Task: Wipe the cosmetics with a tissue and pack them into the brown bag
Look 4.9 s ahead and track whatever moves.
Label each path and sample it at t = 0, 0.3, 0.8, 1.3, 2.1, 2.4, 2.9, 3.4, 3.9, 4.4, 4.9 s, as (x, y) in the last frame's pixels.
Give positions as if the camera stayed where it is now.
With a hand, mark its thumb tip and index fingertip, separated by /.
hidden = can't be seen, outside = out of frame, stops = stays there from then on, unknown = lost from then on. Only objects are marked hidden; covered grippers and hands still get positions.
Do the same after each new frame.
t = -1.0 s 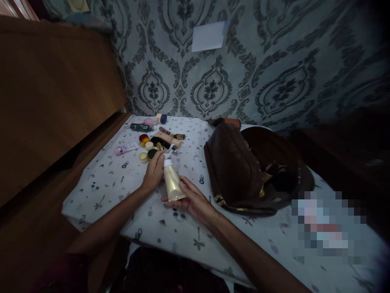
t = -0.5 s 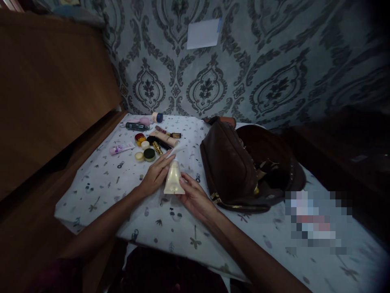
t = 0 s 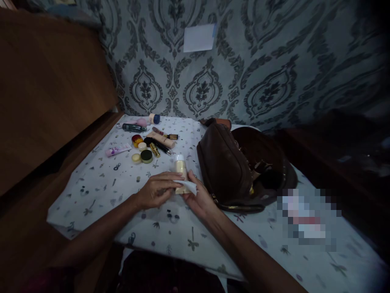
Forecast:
cream-gold tube with white cap: (181, 172) (179, 180) (179, 182) (181, 172) (181, 184) (181, 172) (184, 181) (186, 183) (179, 190) (175, 177) (327, 132)
white tissue: (187, 186) (181, 160) (170, 174) (190, 184) (179, 171) (190, 183) (175, 168) (174, 176) (164, 185) (184, 183) (209, 180)
left hand: (172, 188)/(186, 186) (170, 178)/(180, 164) (169, 174)/(172, 162) (181, 195)/(196, 188) (172, 184)/(185, 177) (179, 194)/(195, 189) (171, 181)/(181, 170) (168, 181)/(177, 175) (168, 171)/(168, 170) unknown
right hand: (184, 173)/(185, 174) (180, 172)/(177, 179) (182, 172)/(176, 176) (184, 174)/(184, 169) (181, 176)/(181, 174) (186, 172)/(184, 169) (184, 169)/(181, 177) (183, 170)/(179, 180) (177, 175)/(173, 187) (180, 188)/(175, 172) (366, 129)/(319, 132)

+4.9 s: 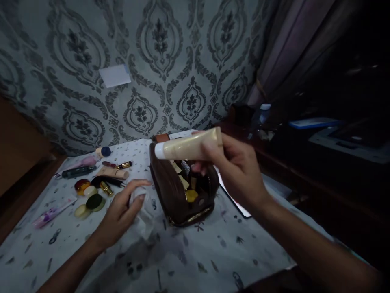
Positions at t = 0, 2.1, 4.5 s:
left hand: (143, 192)/(149, 190) (161, 192)/(181, 179) (161, 191)/(185, 177)
right hand: (201, 141)/(188, 146) (157, 144)/(159, 145) (167, 151)/(166, 150)

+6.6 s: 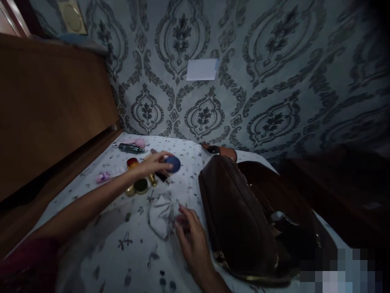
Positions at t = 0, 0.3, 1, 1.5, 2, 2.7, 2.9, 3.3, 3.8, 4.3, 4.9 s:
white tissue: (162, 215) (161, 216) (159, 218) (174, 221) (172, 217) (170, 212) (173, 204) (171, 214) (167, 216) (181, 208) (169, 216)
cream jar with blue lid: (171, 164) (179, 230) (186, 238) (182, 251) (170, 248) (184, 227) (183, 230) (172, 245) (177, 243) (183, 230) (174, 230)
left hand: (173, 166)/(173, 158) (180, 218)/(176, 207) (160, 220)/(162, 217) (179, 225)/(180, 209) unknown
right hand: (177, 222)/(178, 206) (168, 225)/(178, 205) (172, 225)/(183, 213) (169, 232)/(172, 216) (163, 235)/(170, 211) (172, 218)/(180, 208) (171, 220)/(179, 208) (164, 232)/(171, 216) (175, 224)/(175, 212) (187, 209)/(183, 200) (184, 211)/(183, 205)

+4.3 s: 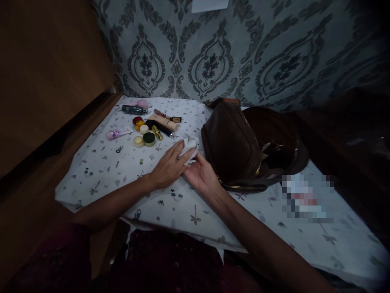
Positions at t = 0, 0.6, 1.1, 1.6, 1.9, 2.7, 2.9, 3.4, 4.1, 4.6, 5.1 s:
white tissue: (188, 147) (178, 154) (177, 154) (167, 150) (167, 153) (169, 156) (168, 153) (167, 150) (171, 156) (167, 152) hidden
cream jar with blue lid: (191, 154) (184, 151) (184, 152) (179, 154) (179, 154) (186, 148) (185, 151) (181, 160) (187, 153) (188, 155) (179, 163)
left hand: (187, 163)/(193, 148) (186, 162)/(182, 141) (182, 162)/(181, 143) (171, 137)/(176, 156) (170, 137)/(175, 158) (165, 133)/(175, 156) (167, 133)/(171, 156) (170, 137)/(169, 149) (177, 145)/(174, 166) (175, 148)/(161, 158) (186, 168)/(184, 153)
right hand: (193, 148)/(189, 141) (191, 148)/(190, 143) (185, 152)/(184, 150) (182, 157)/(184, 147) (183, 155)/(184, 147) (180, 159)/(194, 145) (181, 160)/(191, 145) (178, 166)/(181, 151) (179, 161)/(190, 146) (180, 160)/(191, 150) (174, 171)/(184, 146)

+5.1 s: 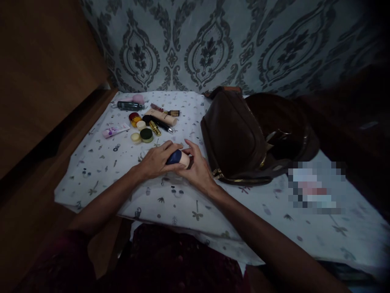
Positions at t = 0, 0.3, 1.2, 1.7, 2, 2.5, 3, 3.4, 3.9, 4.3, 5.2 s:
cream jar with blue lid: (178, 159) (175, 157) (179, 154) (180, 152) (179, 153) (181, 152) (179, 153) (181, 151) (182, 152) (183, 152) (198, 141)
left hand: (184, 164)/(182, 148) (177, 156)/(178, 147) (177, 156)/(181, 143) (176, 162)/(181, 141) (177, 150)/(178, 149) (177, 158)/(179, 141) (175, 142)/(174, 152) (176, 161)/(183, 140) (178, 162)/(183, 140) (180, 158)/(183, 142) (205, 155)/(196, 130)
right hand: (173, 167)/(183, 141) (177, 157)/(172, 152) (174, 164)/(181, 147) (175, 163)/(183, 146) (175, 164)/(181, 146) (176, 163)/(183, 145) (176, 165)/(182, 146) (178, 157)/(183, 147) (182, 151)/(181, 153) (187, 148)/(182, 153) (215, 154)/(216, 128)

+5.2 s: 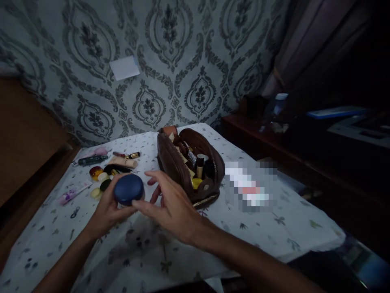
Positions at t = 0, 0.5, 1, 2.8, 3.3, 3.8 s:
cream jar with blue lid: (129, 190) (196, 127) (186, 135) (172, 144) hidden hidden
left hand: (140, 200)/(133, 178) (175, 130)/(176, 136) (174, 134)/(174, 137) (133, 156)/(135, 158) (85, 192)/(92, 195) (86, 167)/(92, 168)
right hand: (133, 203)/(139, 176) (191, 134)/(194, 123) (185, 141)/(188, 135) (179, 144)/(174, 142) unknown

